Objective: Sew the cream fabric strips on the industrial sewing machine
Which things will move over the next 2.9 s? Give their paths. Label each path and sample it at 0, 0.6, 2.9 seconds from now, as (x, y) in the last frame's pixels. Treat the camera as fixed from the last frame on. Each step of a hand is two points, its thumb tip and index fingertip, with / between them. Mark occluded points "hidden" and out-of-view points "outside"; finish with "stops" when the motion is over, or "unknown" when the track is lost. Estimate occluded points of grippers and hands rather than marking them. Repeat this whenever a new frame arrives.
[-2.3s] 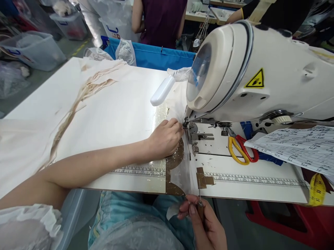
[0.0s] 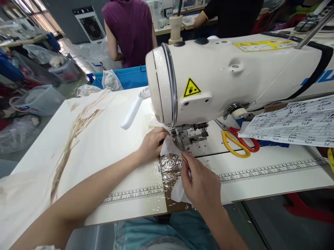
wooden-handled awl: (184, 158) (182, 157) (207, 210)
sheer cream fabric piece: (173, 149) (172, 149) (188, 191)
left hand: (173, 140)/(173, 141) (171, 137)/(169, 140) (168, 150)/(175, 143)
right hand: (187, 161)/(183, 153) (185, 161)/(182, 152) (193, 212)/(192, 202)

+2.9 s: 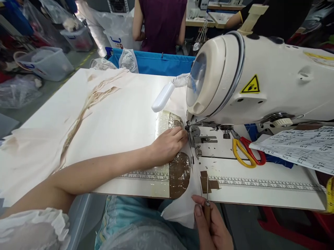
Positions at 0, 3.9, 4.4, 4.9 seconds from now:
wooden-handled awl: (207, 204) hidden hidden (178, 178)
sheer cream fabric piece: (193, 184) hidden hidden (170, 178)

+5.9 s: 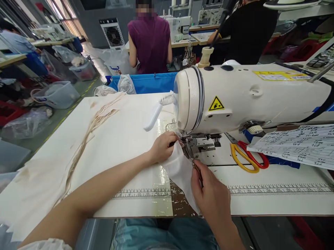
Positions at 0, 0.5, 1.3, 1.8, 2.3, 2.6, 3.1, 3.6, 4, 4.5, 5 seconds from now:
wooden-handled awl: (194, 165) (193, 164) (193, 164) (194, 164) (192, 164) (192, 163) (193, 162) (195, 166) (210, 213) (203, 202) (201, 191)
sheer cream fabric piece: (180, 169) (180, 168) (179, 169) (179, 168) (179, 165) (181, 165) (181, 165) (181, 170) (187, 189) stops
left hand: (181, 144)/(181, 147) (179, 143)/(181, 146) (179, 142)/(182, 147) (180, 143)/(182, 147) (180, 143)/(181, 146) (177, 144)/(182, 144) (176, 143)/(179, 147) (179, 148)/(184, 151) (183, 156)/(185, 153) (176, 160)/(187, 154) (181, 164)/(187, 151)
right hand: (198, 170)/(194, 162) (197, 168)/(193, 161) (197, 169)/(193, 161) (197, 169)/(193, 162) (195, 167)/(193, 160) (196, 168)/(193, 160) (198, 165)/(193, 159) (199, 173)/(196, 164) (208, 220)/(201, 206) (206, 210)/(200, 195) (205, 198)/(200, 187)

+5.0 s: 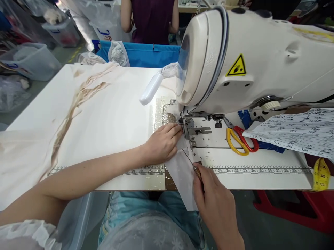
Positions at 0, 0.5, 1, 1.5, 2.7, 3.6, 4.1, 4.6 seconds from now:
wooden-handled awl: (195, 169) (192, 164) (189, 159) (185, 149) (211, 170) (209, 166) (181, 157) (181, 155)
sheer cream fabric piece: (182, 169) (182, 164) (181, 155) (177, 145) (174, 128) (169, 119) (169, 118) (168, 114)
left hand: (177, 144)/(184, 132) (179, 147)/(184, 133) (179, 150)/(184, 136) (175, 140)/(180, 129) (179, 150)/(183, 138) (181, 148)/(182, 135) (177, 142)/(179, 135) (177, 141)/(178, 135)
right hand: (199, 175)/(194, 165) (197, 170)/(191, 160) (194, 164)/(188, 154) (191, 155)/(185, 148) (205, 173)/(202, 164) (204, 174)/(208, 159) (178, 156)/(174, 149) (178, 153)/(176, 147)

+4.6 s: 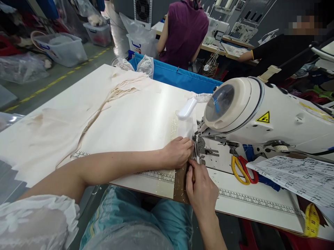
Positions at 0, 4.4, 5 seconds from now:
sheer cream fabric piece: (186, 130) (191, 117) hidden
sheer cream fabric piece: hidden (201, 188) (201, 182)
left hand: (189, 155)/(190, 150) (192, 160)/(194, 149) (192, 162)/(194, 151)

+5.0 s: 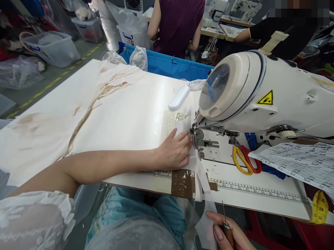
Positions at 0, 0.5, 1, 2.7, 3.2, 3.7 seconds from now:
wooden-handled awl: hidden (216, 204) (199, 199) hidden (211, 205) (204, 157)
sheer cream fabric piece: (199, 175) (199, 176) (186, 177) (194, 169) (190, 178) (191, 146)
left hand: (190, 155)/(191, 143) (190, 155)/(192, 143) (188, 144)/(188, 142) (187, 150)/(191, 140) (189, 135)/(188, 138) (191, 135)/(190, 138)

